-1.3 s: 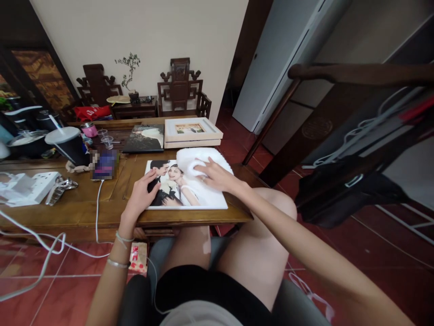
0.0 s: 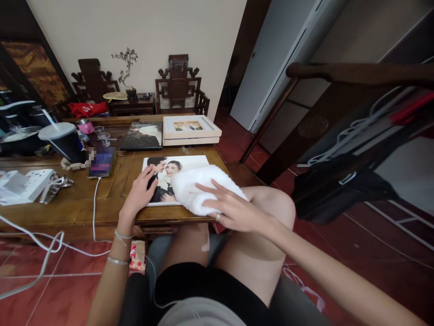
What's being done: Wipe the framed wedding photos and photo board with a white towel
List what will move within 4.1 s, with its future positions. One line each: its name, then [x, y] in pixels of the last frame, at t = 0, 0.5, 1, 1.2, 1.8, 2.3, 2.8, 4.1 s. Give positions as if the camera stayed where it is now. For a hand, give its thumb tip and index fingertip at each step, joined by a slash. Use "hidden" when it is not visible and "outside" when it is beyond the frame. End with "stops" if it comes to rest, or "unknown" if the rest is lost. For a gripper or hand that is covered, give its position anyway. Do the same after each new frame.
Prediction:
fluffy white towel: [206, 188] [199, 165] [192, 168] [188, 156] [186, 177] [186, 170] [205, 167] [162, 154]
right hand: [211, 210]/[199, 212] [195, 177]/[186, 176] [193, 188]/[182, 188] [184, 168]/[176, 166] [188, 201]/[175, 200] [182, 186]/[170, 183] [198, 179]/[189, 177] [154, 162]/[150, 165]

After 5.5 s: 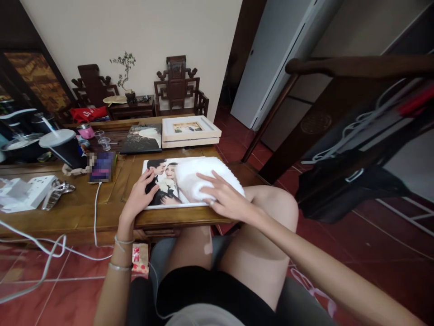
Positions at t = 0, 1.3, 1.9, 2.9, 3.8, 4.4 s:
fluffy white towel: [207, 179] [203, 174] [209, 193] [203, 194] [188, 185] [193, 163]
right hand: [206, 198]/[196, 198] [203, 187]/[196, 188] [212, 213]/[200, 215] [204, 214]/[192, 215] [187, 205]/[173, 203] [184, 176]/[176, 174]

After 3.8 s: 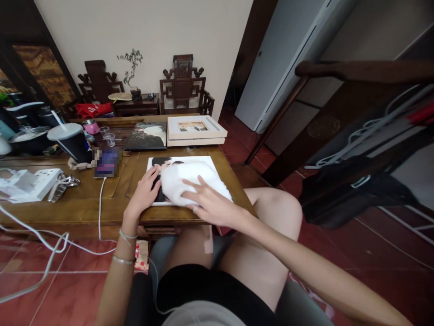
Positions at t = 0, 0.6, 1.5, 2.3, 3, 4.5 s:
fluffy white towel: [194, 184] [198, 162] [189, 158] [208, 156] [213, 185] [206, 159]
right hand: [192, 203]/[178, 201] [189, 175]/[181, 172] [179, 167]/[173, 168] [200, 159]/[197, 161] [214, 204]/[203, 205] [200, 168]/[193, 168]

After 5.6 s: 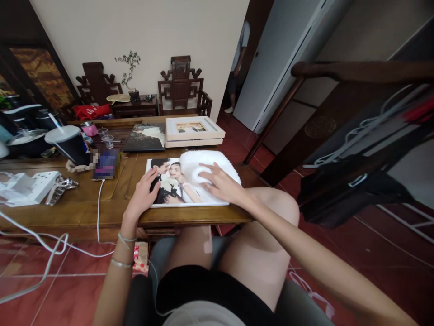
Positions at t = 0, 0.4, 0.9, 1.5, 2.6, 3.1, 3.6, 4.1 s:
fluffy white towel: [208, 170] [213, 186] [208, 165] [212, 180] [208, 198] [182, 164] [194, 187] [162, 157]
right hand: [205, 183]/[196, 182] [216, 204]/[208, 207] [203, 174]/[197, 174] [208, 197]/[198, 196] [209, 219]/[196, 221] [175, 179]/[166, 175] [198, 204]/[191, 209] [154, 165]/[150, 167]

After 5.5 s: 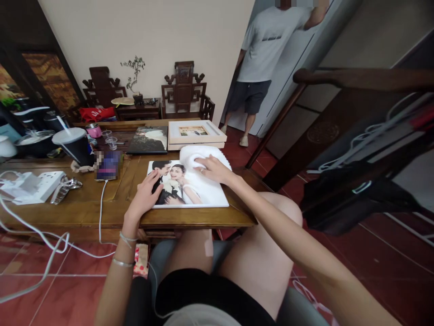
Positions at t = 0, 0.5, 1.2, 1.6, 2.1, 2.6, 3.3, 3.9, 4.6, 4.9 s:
fluffy white towel: [204, 160] [210, 193] [208, 184] [200, 174] [196, 183] [186, 164] [198, 190] [181, 197] [177, 160] [177, 160]
left hand: [163, 184]/[163, 173] [163, 185]/[164, 172] [163, 185]/[165, 173] [164, 184]/[164, 172] [163, 184]/[163, 172] [159, 183]/[164, 172] [158, 183]/[164, 172] [153, 175]/[159, 167] [161, 183]/[164, 173] [160, 183]/[165, 174]
right hand: [198, 168]/[194, 170] [214, 211]/[203, 214] [207, 204]/[195, 204] [197, 188]/[188, 188] [192, 201]/[180, 199] [181, 177]/[172, 176] [203, 207]/[192, 212] [190, 219]/[175, 223] [169, 169]/[164, 172] [172, 167]/[167, 169]

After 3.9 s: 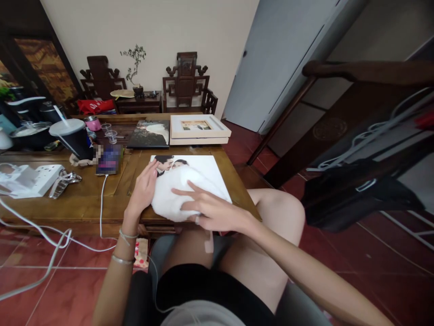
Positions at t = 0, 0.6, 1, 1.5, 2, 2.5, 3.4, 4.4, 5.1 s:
fluffy white towel: [184, 193] [180, 155] [180, 155] [213, 180] [203, 159] [206, 193] [202, 185] [196, 192] [180, 165]
left hand: [155, 170]/[161, 162] [163, 179]/[166, 168] [162, 178]/[167, 169] [162, 178]/[167, 168] [162, 179]/[164, 168] [162, 178]/[165, 168] [162, 178]/[166, 169] [161, 178]/[165, 167] [155, 169]/[158, 159]
right hand: [193, 216]/[178, 219] [171, 164]/[166, 166] [175, 162]/[169, 164] [212, 199]/[201, 202] [197, 168]/[190, 168] [211, 215]/[197, 218] [201, 206]/[189, 206] [194, 215]/[180, 214] [173, 184]/[164, 180]

